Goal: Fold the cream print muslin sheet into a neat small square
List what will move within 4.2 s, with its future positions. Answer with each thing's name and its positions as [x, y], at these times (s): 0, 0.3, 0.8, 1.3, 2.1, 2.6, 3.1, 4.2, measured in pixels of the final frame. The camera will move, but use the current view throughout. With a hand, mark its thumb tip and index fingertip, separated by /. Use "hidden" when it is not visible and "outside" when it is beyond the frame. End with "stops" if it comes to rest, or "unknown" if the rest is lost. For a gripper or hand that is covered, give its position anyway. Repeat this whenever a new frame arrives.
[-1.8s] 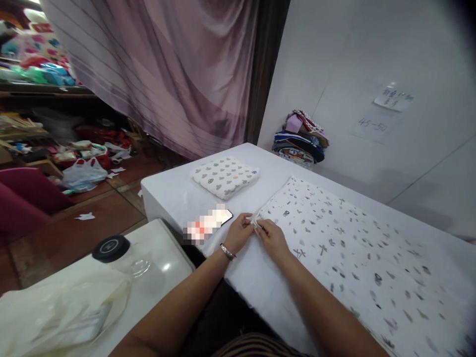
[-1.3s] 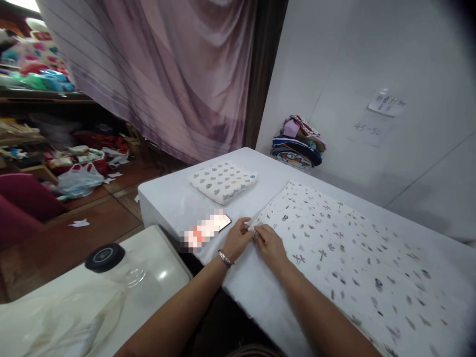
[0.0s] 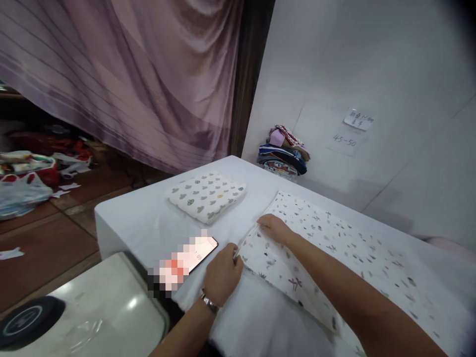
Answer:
cream muslin sheet with small animal and plant print: [327, 261] [320, 256] [311, 251] stops
right hand: [266, 227]/[257, 225] [263, 227]/[260, 230] [260, 224]/[257, 226] [259, 224]/[255, 228] [264, 229]/[261, 231] [258, 230]/[253, 228] [261, 230]/[260, 229] [258, 235]/[253, 229]

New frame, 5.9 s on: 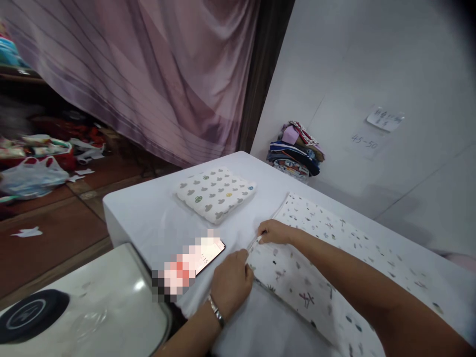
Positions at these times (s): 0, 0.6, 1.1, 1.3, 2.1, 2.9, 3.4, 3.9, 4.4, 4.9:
left hand: [245, 267]/[248, 260] [264, 240]/[258, 242] [265, 244]/[259, 244] [268, 242]/[259, 243] [264, 237]/[259, 242] stops
right hand: [261, 243]/[260, 241] [265, 241]/[261, 238] [283, 216]/[277, 214] [280, 218]/[276, 217] [279, 215]/[276, 217] [284, 218]/[281, 221] [280, 218]/[274, 217] [285, 219]/[280, 219] [287, 222]/[280, 219] [286, 221]/[274, 213]

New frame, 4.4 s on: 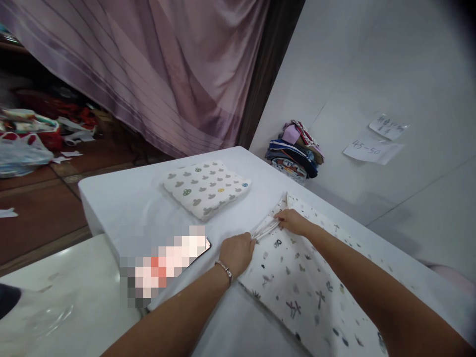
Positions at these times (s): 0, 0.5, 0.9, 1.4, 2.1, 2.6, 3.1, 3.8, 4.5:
left hand: [255, 240]/[248, 245] [255, 240]/[249, 245] [255, 241]/[249, 245] [255, 240]/[249, 245] [256, 241]/[249, 245] [255, 241]/[249, 245] [255, 241]/[249, 245] [251, 239]/[246, 242] [269, 217]/[263, 217]
right hand: [280, 224]/[273, 221] [278, 222]/[267, 213] [277, 222]/[271, 217] [276, 220]/[274, 219] [275, 219]/[274, 219] [276, 222]/[268, 214] [276, 222]/[270, 218] [271, 217]/[267, 216] [270, 217]/[267, 217]

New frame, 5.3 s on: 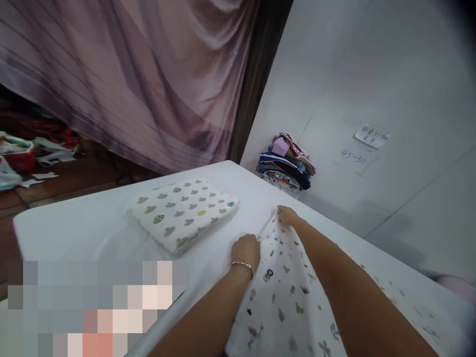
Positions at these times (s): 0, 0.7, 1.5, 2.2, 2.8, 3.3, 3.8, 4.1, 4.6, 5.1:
right hand: [278, 213]/[276, 208] [302, 230]/[293, 225] [276, 221]/[272, 219] [269, 220]/[267, 220] [269, 224]/[262, 223] [270, 225]/[267, 227] [268, 224]/[264, 226] [269, 225]/[264, 226] [271, 227]/[267, 228] [275, 229]/[272, 231]

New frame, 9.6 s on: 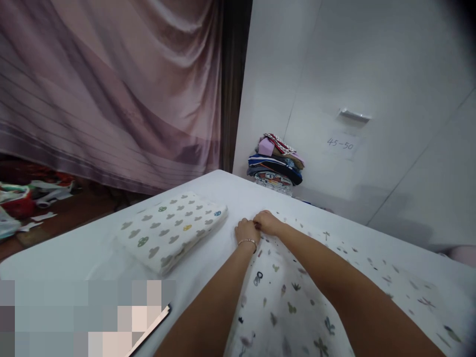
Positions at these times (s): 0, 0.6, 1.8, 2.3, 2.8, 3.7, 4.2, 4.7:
cream muslin sheet with small animal and plant print: [305, 288] [309, 288] [311, 284] [310, 284] [310, 285] [328, 297] [329, 305] [338, 323]
left hand: [256, 227]/[253, 225] [256, 229]/[255, 227] [255, 231]/[257, 227] [262, 224]/[257, 227] [257, 224]/[257, 226] [256, 223]/[255, 226] [258, 224]/[255, 225] [250, 246]/[246, 235]
right hand: [257, 226]/[254, 228] [269, 206]/[269, 210] [272, 206]/[270, 207] [272, 205]/[268, 203] [267, 209]/[265, 207] [283, 285]/[279, 260] outside/[343, 356] outside

